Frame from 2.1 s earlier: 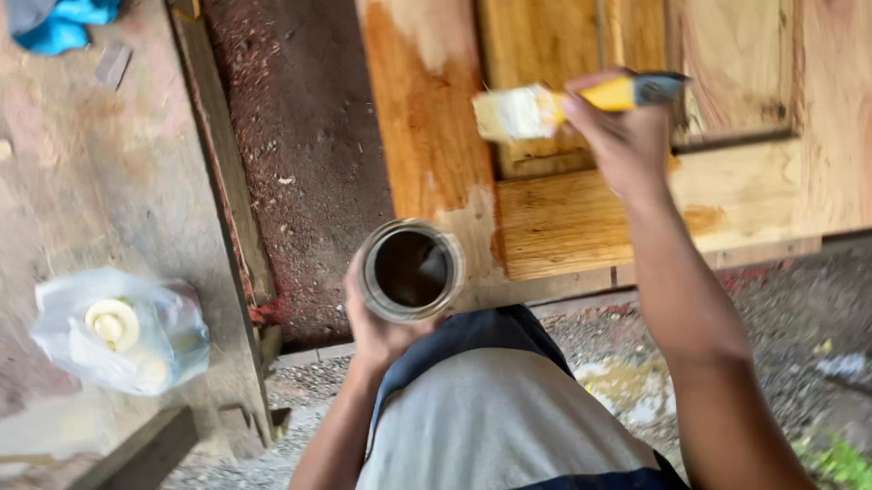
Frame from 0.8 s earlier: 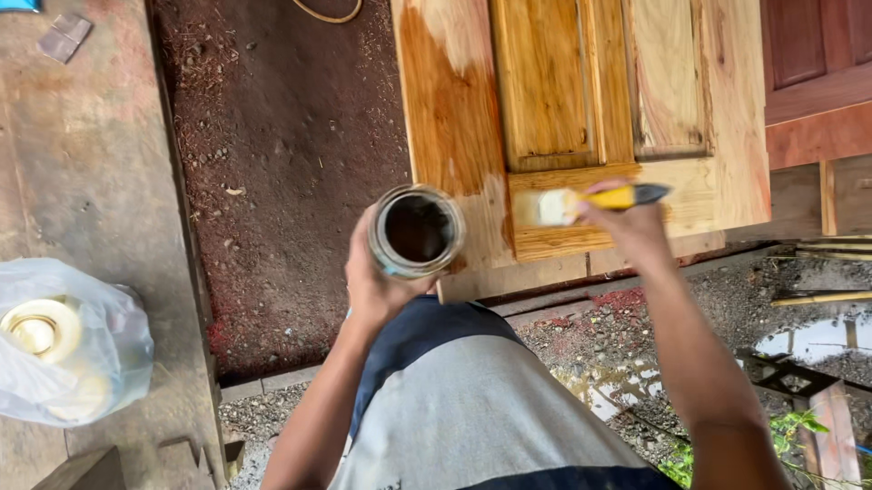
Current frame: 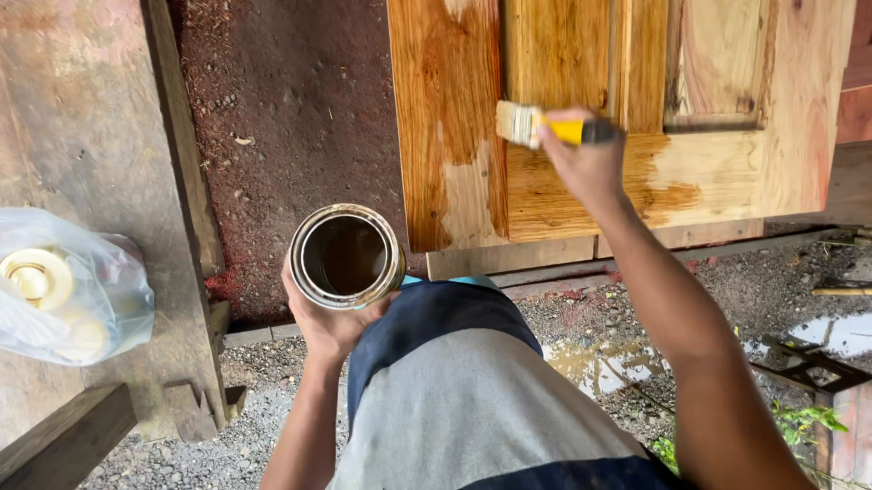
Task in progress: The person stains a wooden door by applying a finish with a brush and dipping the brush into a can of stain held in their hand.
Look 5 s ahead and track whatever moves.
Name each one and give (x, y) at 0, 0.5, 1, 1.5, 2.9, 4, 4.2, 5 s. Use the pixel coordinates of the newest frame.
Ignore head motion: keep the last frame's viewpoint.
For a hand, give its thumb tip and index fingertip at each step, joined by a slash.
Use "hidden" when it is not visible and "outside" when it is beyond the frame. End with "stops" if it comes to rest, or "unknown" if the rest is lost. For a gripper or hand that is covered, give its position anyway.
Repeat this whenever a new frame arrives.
green and yellow stain can: (345, 259) (339, 240) (325, 236) (308, 236) (301, 232) (374, 154) (328, 108) outside
yellow-handled paintbrush: (550, 128) (542, 274) (505, 276) (480, 291) (504, 232) (391, 117) (378, 49) outside
left hand: (396, 294)/(303, 242) (384, 293)/(301, 224) (369, 284)/(278, 219) (358, 276)/(263, 220) (340, 278)/(255, 214) (375, 213)/(344, 104) (332, 173)/(295, 53) (263, 28)/outside
right hand: (538, 143)/(543, 136) (541, 272)/(539, 266) (509, 282)/(498, 274) (488, 294)/(475, 291) (504, 233)/(501, 225) (369, 135)/(377, 105) (366, 57)/(376, 36) outside

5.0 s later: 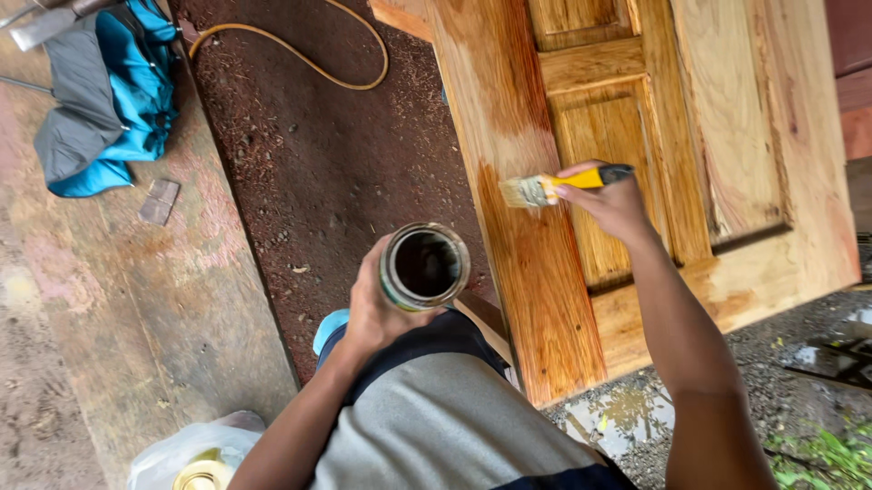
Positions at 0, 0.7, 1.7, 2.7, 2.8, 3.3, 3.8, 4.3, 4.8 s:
green and yellow stain can: (424, 268) (374, 219) (349, 203) (349, 187) (364, 189) (411, 192) (468, 198) (487, 197) (434, 197)
yellow-handled paintbrush: (561, 184) (516, 72) (496, 72) (497, 16) outside (516, 59) (528, 169) (587, 173) (609, 180)
left hand: (440, 315)/(396, 236) (408, 264)/(331, 200) (388, 240)/(302, 180) (390, 232)/(306, 169) (398, 228)/(316, 163) (443, 235)/(384, 156) (469, 249)/(442, 159) (489, 247)/(463, 157) (440, 248)/(408, 166)
right hand: (557, 191)/(561, 175) (509, 89)/(511, 78) (492, 59)/(498, 70) (501, 35)/(504, 28) (499, 21)/(501, 9) (510, 79)/(515, 69) (516, 183)/(519, 165) (573, 171)/(585, 166) (604, 188)/(611, 171)

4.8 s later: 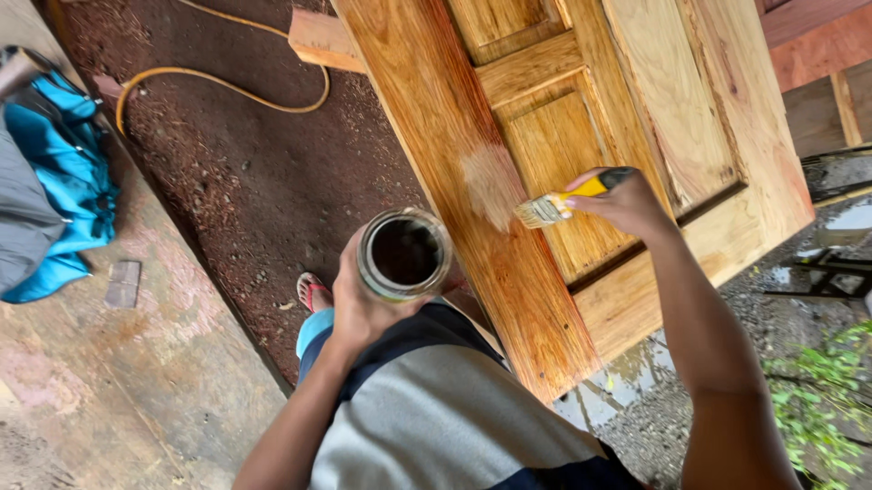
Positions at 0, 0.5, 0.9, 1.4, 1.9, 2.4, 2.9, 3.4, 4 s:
green and yellow stain can: (405, 256) (344, 281) (345, 282) (374, 282) (391, 301) (408, 357) (484, 409) (645, 430) (666, 406)
yellow-handled paintbrush: (572, 197) (565, 169) (568, 262) (541, 234) (523, 253) (575, 224) (640, 338) (702, 445) (813, 466)
left hand: (422, 306)/(373, 231) (388, 324)/(301, 269) (394, 325)/(307, 272) (411, 323)/(320, 268) (427, 341)/(346, 283) (433, 405)/(377, 334) (510, 448)/(462, 367) (647, 474)/(623, 395) (665, 448)/(642, 373)
right hand: (569, 206)/(573, 187) (559, 176)/(565, 165) (569, 266)/(566, 260) (543, 233)/(534, 232) (526, 249)/(522, 251) (572, 224)/(579, 221) (633, 340)/(636, 324) (687, 454)/(687, 439) (797, 457)/(820, 458)

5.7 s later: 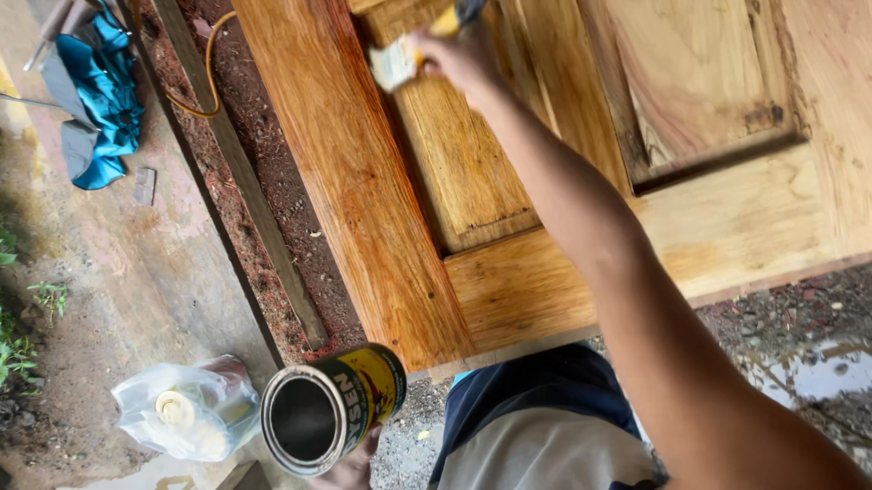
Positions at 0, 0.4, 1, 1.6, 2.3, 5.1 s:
green and yellow stain can: hidden (363, 402) (442, 403) (501, 355) (599, 265) (469, 376)
yellow-handled paintbrush: (426, 41) (435, 77) (508, 38) outside (648, 264) (571, 68)
right hand: (418, 41)/(432, 36) (423, 67)/(444, 44) unknown

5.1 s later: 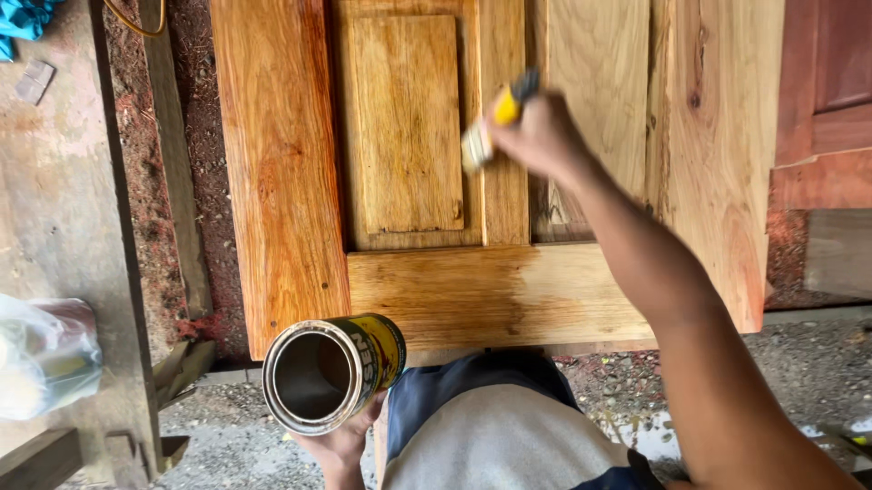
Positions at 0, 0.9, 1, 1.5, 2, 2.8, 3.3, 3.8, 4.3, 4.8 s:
green and yellow stain can: (332, 372) (355, 373) (361, 375) (439, 335) (559, 318) (510, 305) (385, 288) (404, 295) (425, 287) (436, 289)
yellow-handled paintbrush: (499, 117) (511, 103) (515, 189) (518, 147) (590, 313) (765, 329) (669, 301) (572, 314) (696, 292) (710, 329)
left hand: (383, 397)/(294, 370) (408, 398)/(313, 372) (414, 398)/(322, 371) (482, 374)/(387, 323) (561, 368)/(521, 282) (524, 361)/(472, 265) (436, 348)/(378, 264) (425, 351)/(372, 268) (430, 344)/(399, 260) (411, 310)/(419, 262)
right hand: (493, 113)/(498, 120) (506, 97)/(512, 103) (506, 177)/(515, 180) (511, 137)/(519, 136) (571, 328)/(576, 278) (748, 327)/(762, 319) (664, 294)/(668, 284) (585, 311)/(590, 297) (678, 296)/(685, 287) (699, 333)/(700, 324)

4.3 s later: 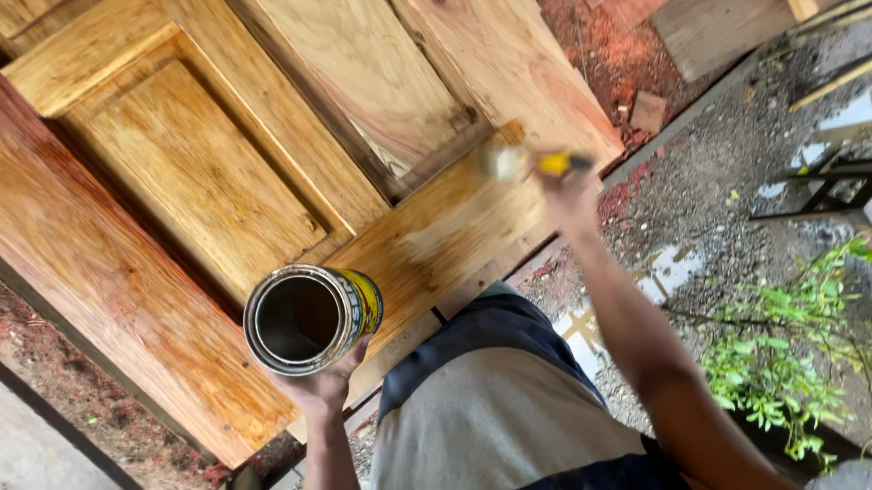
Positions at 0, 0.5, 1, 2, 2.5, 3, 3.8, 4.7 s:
green and yellow stain can: (312, 317) (330, 311) (340, 309) (560, 259) (556, 308) (396, 415) (324, 358) (319, 347)
yellow-handled paintbrush: (537, 163) (563, 186) (507, 263) (683, 236) hidden hidden (568, 259) (494, 291)
left hand: (342, 362)/(280, 310) (308, 346)/(306, 297) (360, 350)/(311, 291) (587, 303)/(510, 236) (586, 366)/(499, 277) (430, 454)/(356, 371) (303, 390)/(295, 329) (343, 396)/(273, 342)
right hand: (527, 177)/(528, 166) (560, 194)/(553, 187) (527, 261)/(517, 246) (655, 238)/(667, 232) unknown

